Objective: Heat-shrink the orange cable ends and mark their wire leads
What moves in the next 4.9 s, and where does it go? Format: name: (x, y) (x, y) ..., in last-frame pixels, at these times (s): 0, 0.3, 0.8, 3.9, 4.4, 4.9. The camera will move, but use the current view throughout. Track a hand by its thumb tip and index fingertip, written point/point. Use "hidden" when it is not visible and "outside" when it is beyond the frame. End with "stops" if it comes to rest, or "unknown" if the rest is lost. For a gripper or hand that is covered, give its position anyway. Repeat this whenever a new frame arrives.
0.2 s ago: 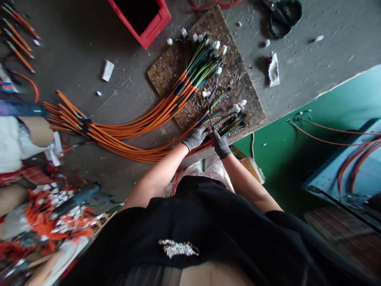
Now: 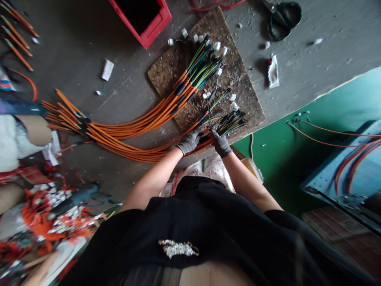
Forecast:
bundle of orange cables with white connectors: (149, 156) (147, 155) (147, 157) (137, 134) (142, 134) (151, 127)
left hand: (201, 136)/(204, 135) (200, 135)/(200, 134) (198, 134)/(198, 130) (154, 138)/(151, 131) (173, 134)/(166, 123) (228, 136)/(229, 127)
right hand: (211, 128)/(207, 128) (211, 129)/(207, 134) (209, 129)/(208, 129) (198, 86)/(203, 89) (222, 113)/(226, 113) (279, 156)/(273, 156)

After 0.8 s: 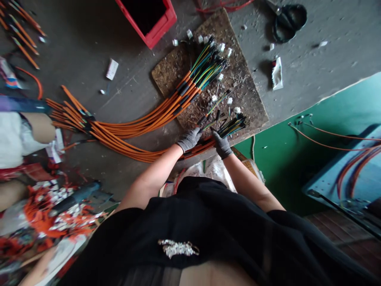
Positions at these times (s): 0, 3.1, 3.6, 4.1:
bundle of orange cables with white connectors: (149, 156) (139, 133) (143, 134) (153, 127)
left hand: (199, 134)/(199, 131) (155, 138)/(152, 131) (175, 134)/(167, 123) (229, 137)/(230, 129)
right hand: (211, 130)/(209, 130) (200, 87)/(205, 90) (224, 114)/(228, 114) (279, 157)/(274, 158)

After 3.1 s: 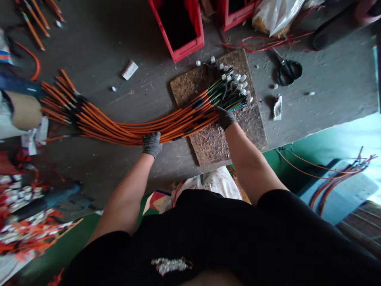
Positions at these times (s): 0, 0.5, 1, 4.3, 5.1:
bundle of orange cables with white connectors: (146, 137) (152, 138) (168, 140) stops
small bundle of orange cables with white connectors: (336, 178) (336, 178) (336, 178) outside outside
left hand: (159, 144)/(156, 136) (181, 143)/(175, 130) (232, 154)/(232, 146) outside unknown
right hand: (212, 104)/(215, 107) (230, 132)/(233, 133) (271, 178)/(266, 178) outside outside

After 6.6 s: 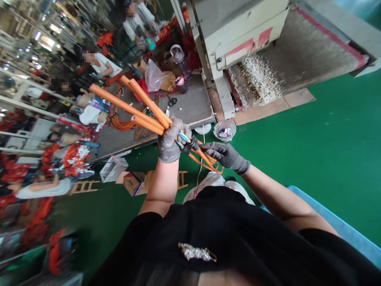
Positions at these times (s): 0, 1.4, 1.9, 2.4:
small bundle of orange cables with white connectors: (205, 159) (143, 150) (140, 166) (108, 151)
right hand: (209, 151)/(201, 149) (182, 162)/(184, 159) (182, 164)/(180, 165) (150, 144)/(152, 145)

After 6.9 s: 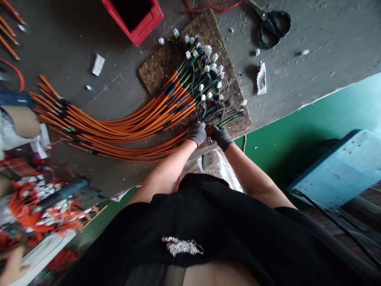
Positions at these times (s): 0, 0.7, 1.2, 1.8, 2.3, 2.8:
single orange cable with wire leads: hidden (140, 151) (140, 151) (141, 148) (139, 140) hidden
left hand: (206, 130)/(205, 130) (201, 137)/(197, 136) (202, 136)/(202, 138) (208, 123)/(205, 119) (193, 135)/(196, 135) unknown

